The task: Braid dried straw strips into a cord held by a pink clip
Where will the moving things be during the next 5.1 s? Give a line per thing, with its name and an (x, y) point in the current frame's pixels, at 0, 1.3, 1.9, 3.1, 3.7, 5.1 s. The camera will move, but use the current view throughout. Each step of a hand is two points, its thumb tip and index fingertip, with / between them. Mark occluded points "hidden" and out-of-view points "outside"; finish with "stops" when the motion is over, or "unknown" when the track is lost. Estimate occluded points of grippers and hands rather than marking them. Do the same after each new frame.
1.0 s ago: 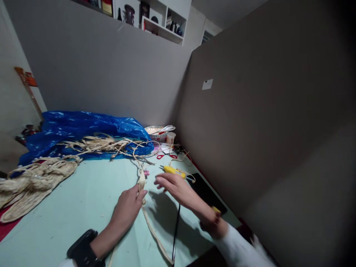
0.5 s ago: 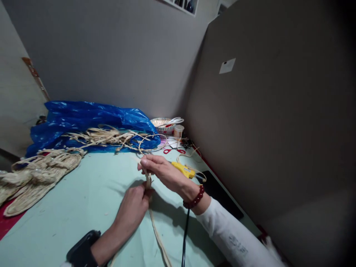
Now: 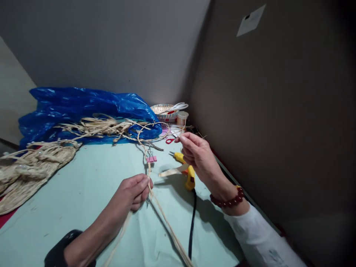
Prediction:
left hand: (153, 177)/(150, 190) (150, 179)/(153, 178) (152, 178)/(156, 177) (151, 179)/(154, 177) (150, 178)/(153, 174) (149, 178)/(153, 172)
right hand: (180, 138)/(178, 145) (155, 173)/(158, 180) (158, 185)/(156, 187) (153, 191)/(151, 189) (153, 193)/(152, 191) (154, 204)/(158, 206)

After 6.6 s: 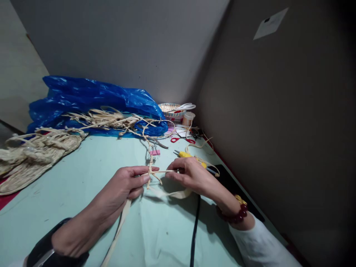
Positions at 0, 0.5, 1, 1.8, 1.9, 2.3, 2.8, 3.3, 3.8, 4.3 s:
braided straw cord: (150, 171) (149, 171) (151, 172) (151, 175) (152, 176) (157, 174) (156, 174) (158, 172) (156, 174) (155, 176)
left hand: (155, 174)/(160, 171) (152, 177)/(157, 173) (156, 175)/(161, 170) (154, 176)/(152, 163) (154, 177)/(152, 165) (149, 174)/(151, 180) (160, 197)/(166, 199) (160, 173)/(159, 172) (155, 180)/(158, 187) (155, 180)/(155, 188)
right hand: (165, 175)/(166, 178) (190, 171)/(183, 156) (159, 177)/(161, 177) (148, 176)/(153, 185) (149, 177)/(153, 182) (155, 176)/(158, 179) (156, 176)/(159, 180) (157, 172)/(161, 177) (154, 173)/(158, 182) (158, 177)/(154, 184)

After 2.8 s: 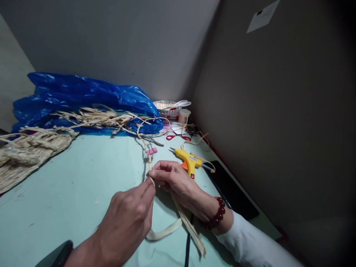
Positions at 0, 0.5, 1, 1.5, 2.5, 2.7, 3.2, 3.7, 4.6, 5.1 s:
braided straw cord: (150, 172) (152, 169) (150, 171) (149, 174) (148, 178) (148, 178) (148, 179) (147, 178) stops
left hand: (154, 195)/(161, 197) (154, 171)/(154, 170) (149, 177)/(152, 185) (149, 178)/(149, 186) (146, 184)/(142, 193) (148, 182)/(144, 192) (150, 181)/(148, 189) (153, 177)/(148, 184) (149, 180)/(148, 188) (153, 186)/(152, 197)
right hand: (149, 174)/(153, 178) (151, 169)/(155, 174) (147, 171)/(152, 180) (152, 175)/(148, 183) (154, 185)/(157, 191) (150, 188)/(153, 195) (149, 209)/(148, 203) (177, 162)/(173, 166) (151, 178)/(149, 181) (150, 178)/(147, 184)

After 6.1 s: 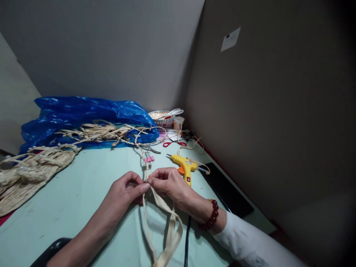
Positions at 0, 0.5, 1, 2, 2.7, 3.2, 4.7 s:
braided straw cord: (147, 179) (146, 182) (145, 187) stops
left hand: (151, 182)/(145, 186) (152, 182)/(145, 183) (148, 191)/(145, 195) (150, 186)/(145, 186) (152, 187)/(149, 187) (147, 188)/(145, 188) (153, 189)/(147, 196)
right hand: (149, 182)/(149, 186) (146, 183)/(145, 189) (153, 193)/(157, 197) (167, 203)/(163, 206) (145, 187)/(147, 196) (147, 187)/(149, 192) (150, 189)/(149, 193)

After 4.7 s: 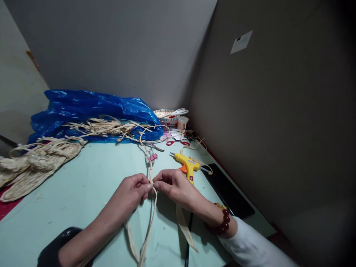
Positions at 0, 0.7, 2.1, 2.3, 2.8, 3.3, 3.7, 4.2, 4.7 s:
left hand: (157, 185)/(151, 191) (154, 191)/(149, 198) (154, 186)/(152, 197) (152, 184)/(149, 197) (156, 202)/(162, 209) (158, 180)/(156, 187) (155, 187)/(152, 194) (155, 191)/(153, 198) (159, 187)/(156, 193)
right hand: (154, 184)/(153, 189) (154, 196)/(155, 199) (155, 185)/(155, 193) (155, 187)/(155, 193) (152, 187)/(149, 191) (154, 185)/(153, 193) (157, 190)/(156, 198) (157, 204)/(160, 204) (152, 208)/(157, 214)

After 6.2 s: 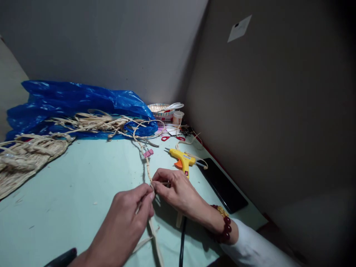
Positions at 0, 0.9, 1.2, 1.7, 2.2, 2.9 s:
left hand: (155, 192)/(152, 211) (157, 183)/(152, 186) (151, 183)/(148, 191) (151, 182)/(145, 190) (152, 184)/(145, 195) (151, 187)/(147, 199)
right hand: (156, 184)/(156, 190) (149, 182)/(150, 190) (152, 185)/(151, 193) (154, 188)/(152, 194) (150, 208)/(146, 210) (150, 186)/(152, 190)

